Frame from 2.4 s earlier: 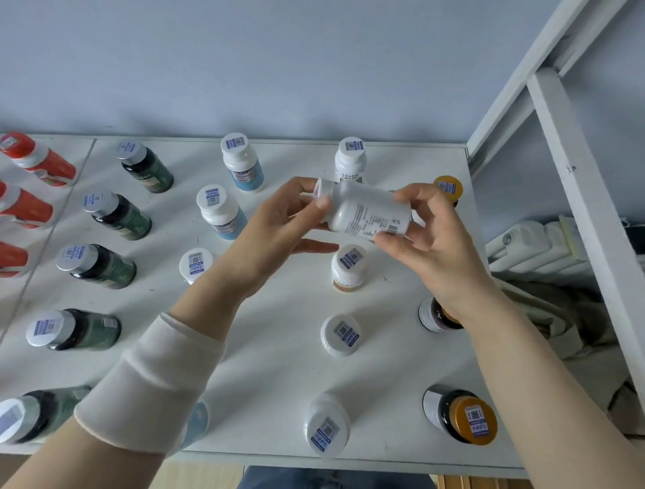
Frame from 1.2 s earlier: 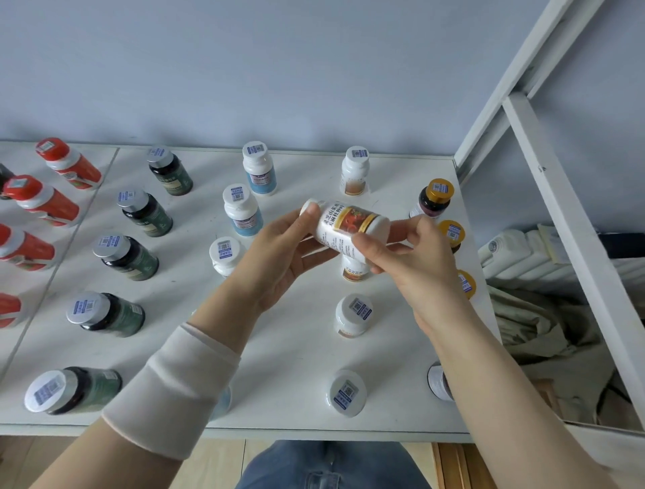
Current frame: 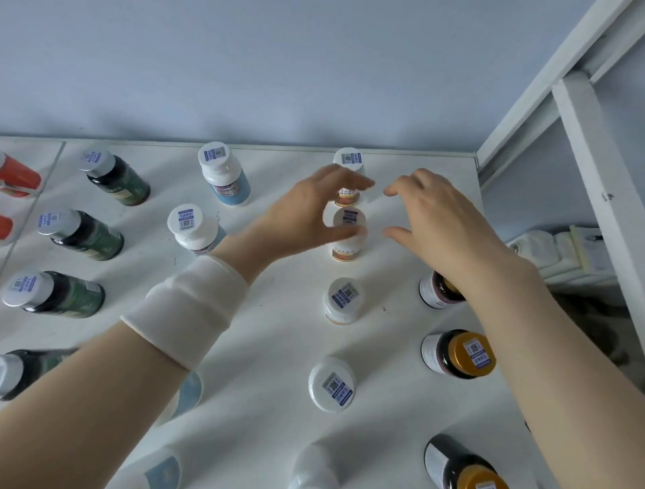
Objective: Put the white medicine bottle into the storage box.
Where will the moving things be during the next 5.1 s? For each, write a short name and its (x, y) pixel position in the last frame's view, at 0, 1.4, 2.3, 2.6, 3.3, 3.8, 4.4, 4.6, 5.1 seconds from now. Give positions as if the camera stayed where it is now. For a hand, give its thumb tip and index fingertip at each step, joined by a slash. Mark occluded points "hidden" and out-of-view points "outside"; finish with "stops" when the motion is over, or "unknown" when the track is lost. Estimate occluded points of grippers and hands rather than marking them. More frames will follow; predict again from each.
white bottle with orange-brown label: (348, 174) (241, 355) outside outside outside outside outside outside outside
left hand: (364, 226)/(368, 184) (168, 380)/(199, 281) outside unknown
right hand: (383, 222)/(386, 181) (314, 350)/(256, 346) outside outside outside outside outside outside outside

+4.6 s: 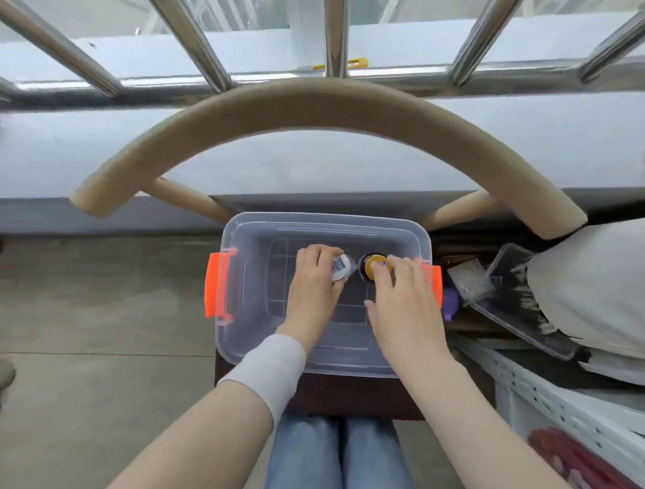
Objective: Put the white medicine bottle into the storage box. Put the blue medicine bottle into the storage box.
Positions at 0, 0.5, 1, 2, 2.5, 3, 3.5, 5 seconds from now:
white bottle with orange-brown label: (343, 267) (347, 259) (326, 393) hidden hidden hidden hidden hidden
left hand: (341, 279)/(336, 256) (348, 274)/(339, 247) outside/(305, 466) unknown
right hand: (373, 321)/(381, 280) (378, 316)/(382, 278) outside unknown

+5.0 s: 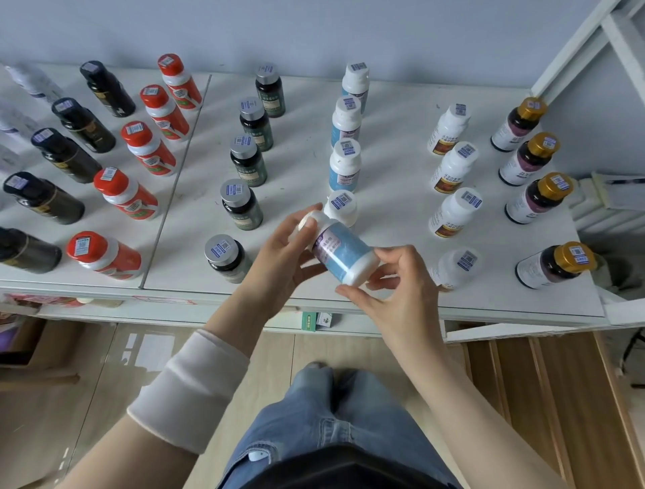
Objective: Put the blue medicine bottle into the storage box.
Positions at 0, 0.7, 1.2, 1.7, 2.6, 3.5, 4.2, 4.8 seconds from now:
white bottle with blue label: (340, 249) (335, 265) stops
white bottle with blue label: (342, 208) (342, 208) (342, 208) (354, 182) (354, 169) (344, 191) (345, 208) (345, 208)
white bottle with blue label: (345, 165) (345, 165) (345, 165) (345, 165) (345, 165) (345, 165) (345, 165) (357, 141)
left hand: (315, 218)/(329, 207) (343, 275)/(347, 240) (345, 218)/(340, 179) (351, 181)/(344, 155) (338, 155)/(338, 128) (349, 195)/(359, 163) (350, 163)/(350, 132) (343, 119)/(337, 108)
right hand: (332, 290)/(371, 256) (381, 242)/(393, 215) (377, 226)/(389, 200) (374, 177)/(368, 178) (378, 177)/(372, 171) (381, 201)/(388, 166) (380, 180)/(391, 153) (376, 128)/(368, 132)

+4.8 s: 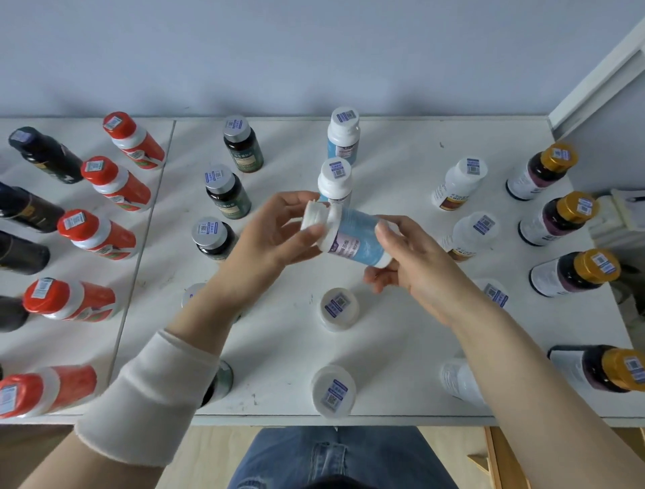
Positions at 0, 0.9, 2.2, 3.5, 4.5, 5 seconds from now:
white bottle with blue label: (349, 234) (347, 244) (333, 235) (340, 247) stops
white bottle with blue label: (335, 180) (335, 180) (335, 180) (352, 175) (355, 209) (347, 189)
left hand: (328, 222)/(320, 202) (316, 241)/(324, 205) (343, 246)/(352, 205) (326, 153)/(321, 134) (318, 195)/(321, 170) (323, 153)/(332, 142)
right hand: (372, 226)/(362, 221) (370, 279)/(380, 229) (377, 258)/(377, 215) (367, 167)/(362, 162) (373, 218)/(386, 208) (338, 243)/(384, 202)

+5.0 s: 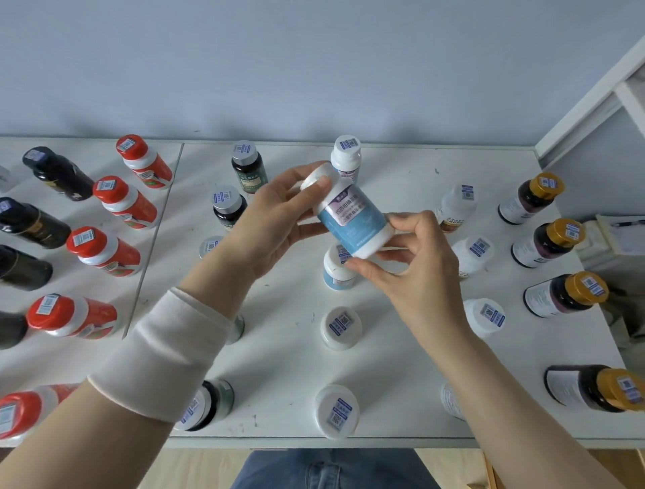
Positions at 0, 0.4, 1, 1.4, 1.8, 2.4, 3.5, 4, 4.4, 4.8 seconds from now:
white bottle with blue label: (349, 211) (347, 188) (343, 206) (342, 211) stops
white bottle with blue label: (346, 157) (346, 157) (346, 157) (348, 160) (361, 135) (362, 191) (358, 184) (351, 138) (344, 162) (343, 163)
left hand: (330, 179)/(338, 168) (356, 183)/(362, 146) (351, 213)/(358, 182) (355, 169)/(351, 134) (351, 128)/(335, 106) (339, 194)/(341, 158) (335, 148)/(349, 153) (358, 131)/(363, 97) (349, 160)/(358, 137) (332, 160)/(338, 121)
right hand: (343, 262)/(387, 224) (378, 216)/(385, 182) (377, 210)/(380, 181) (377, 191)/(379, 165) (394, 138)/(391, 136) (398, 181)/(383, 175) (346, 235)/(399, 196) (388, 183)/(391, 149) (381, 183)/(386, 158) (373, 182)/(377, 154)

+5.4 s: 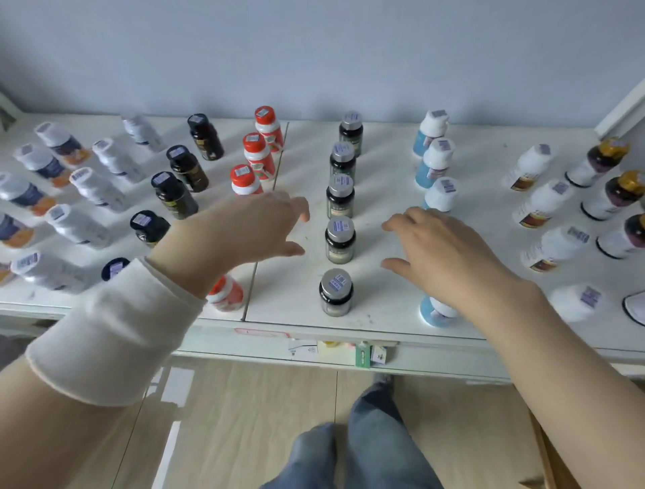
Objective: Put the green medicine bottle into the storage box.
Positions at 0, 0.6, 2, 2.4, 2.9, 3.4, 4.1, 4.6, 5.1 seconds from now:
dark bottle with green label and silver cap: (340, 240) (340, 240) (340, 240) (340, 240) (340, 240) (340, 240) (338, 234) (342, 209) (341, 210)
left hand: (304, 248)/(307, 211) (347, 299)/(338, 262) (321, 294)/(318, 259) (311, 257)/(328, 250) (343, 291)/(353, 260) (349, 304)/(355, 272) (342, 232)/(338, 207) (327, 197)/(326, 185) (320, 205)/(322, 179)
right hand: (374, 254)/(382, 220) (366, 312)/(374, 288) (353, 331)/(367, 277) (323, 313)/(359, 278) (359, 309)/(373, 265) (369, 271)/(378, 235) (363, 244)/(373, 221) (356, 226)/(368, 198) (358, 229)/(366, 199)

